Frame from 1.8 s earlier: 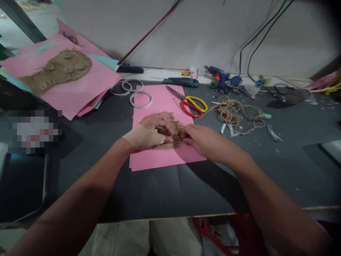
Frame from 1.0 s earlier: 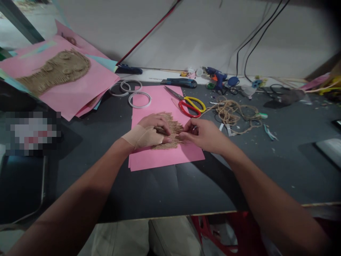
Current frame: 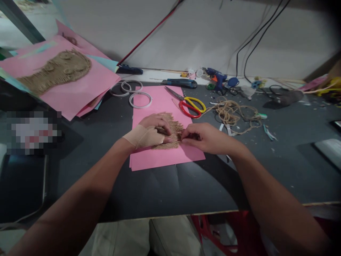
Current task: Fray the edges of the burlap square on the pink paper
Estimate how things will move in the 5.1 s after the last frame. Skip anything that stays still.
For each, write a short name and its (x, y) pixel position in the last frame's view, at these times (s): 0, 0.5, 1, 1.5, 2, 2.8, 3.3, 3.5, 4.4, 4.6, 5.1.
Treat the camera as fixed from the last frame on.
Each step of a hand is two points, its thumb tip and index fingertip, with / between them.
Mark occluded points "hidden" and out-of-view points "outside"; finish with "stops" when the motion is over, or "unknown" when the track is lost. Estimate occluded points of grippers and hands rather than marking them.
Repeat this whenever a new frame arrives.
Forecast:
right hand: (184, 142)/(183, 143) (185, 141)/(185, 142) (188, 141)/(187, 141) (183, 139)/(186, 138) (184, 142)/(184, 142) (183, 139)/(186, 140) (182, 137)/(186, 138) (183, 142)/(184, 142) (185, 140)/(183, 140) (183, 143)/(182, 143) (186, 133)/(185, 133)

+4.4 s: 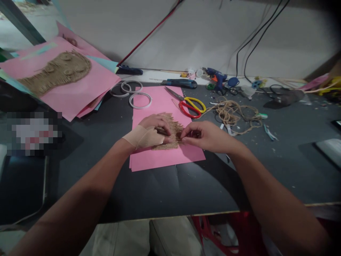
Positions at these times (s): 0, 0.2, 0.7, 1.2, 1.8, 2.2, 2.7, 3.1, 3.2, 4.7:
right hand: (185, 141)/(183, 141) (183, 143)/(182, 143) (185, 133)/(185, 133) (181, 131)/(183, 133) (180, 129)/(184, 135) (180, 129)/(185, 133) (180, 130)/(184, 132) (179, 132)/(183, 133) (179, 131)/(183, 132) (183, 131)/(184, 131)

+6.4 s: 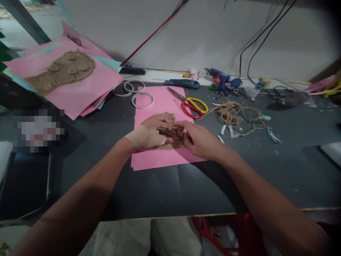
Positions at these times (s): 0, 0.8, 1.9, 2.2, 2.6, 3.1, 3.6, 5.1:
left hand: (172, 140)/(175, 136) (171, 141)/(174, 135) (172, 141)/(176, 135) (173, 141)/(176, 135) (173, 140)/(176, 134) (173, 141)/(176, 133) (172, 129)/(171, 125) (171, 112)/(172, 112)
right hand: (184, 137)/(173, 126) (187, 136)/(175, 126) (188, 136)/(180, 129) (183, 136)/(183, 129) (184, 131)/(185, 130) (183, 129)/(185, 127) (184, 128)/(183, 126) (187, 121)/(184, 122)

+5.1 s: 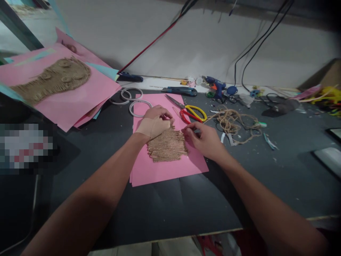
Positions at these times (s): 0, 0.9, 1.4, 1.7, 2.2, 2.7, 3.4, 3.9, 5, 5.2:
left hand: (171, 121)/(172, 121) (171, 120)/(172, 121) (176, 128)/(175, 123) (176, 129)/(175, 123) (176, 129)/(175, 124) (176, 129)/(174, 124) (178, 130)/(176, 123) (177, 131)/(176, 124) (177, 134)/(177, 126) (177, 134)/(177, 127)
right hand: (187, 131)/(184, 131) (178, 129)/(178, 131) (180, 130)/(180, 130) (181, 130)/(181, 129) (182, 130)/(180, 130) (180, 130)/(180, 129) (180, 130)/(181, 129) (180, 133)/(180, 131) stops

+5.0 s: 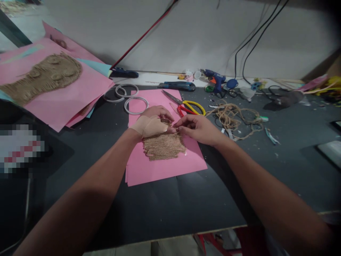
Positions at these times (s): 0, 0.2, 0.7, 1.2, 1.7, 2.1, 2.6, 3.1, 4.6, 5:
right hand: (177, 131)/(176, 128) (178, 133)/(175, 128) (179, 134)/(176, 130) (181, 137)/(178, 132) (183, 136)/(178, 131) (181, 133)/(178, 131) (182, 134)/(179, 129) (182, 134)/(180, 131) (180, 132)/(182, 133) (179, 134)/(182, 133)

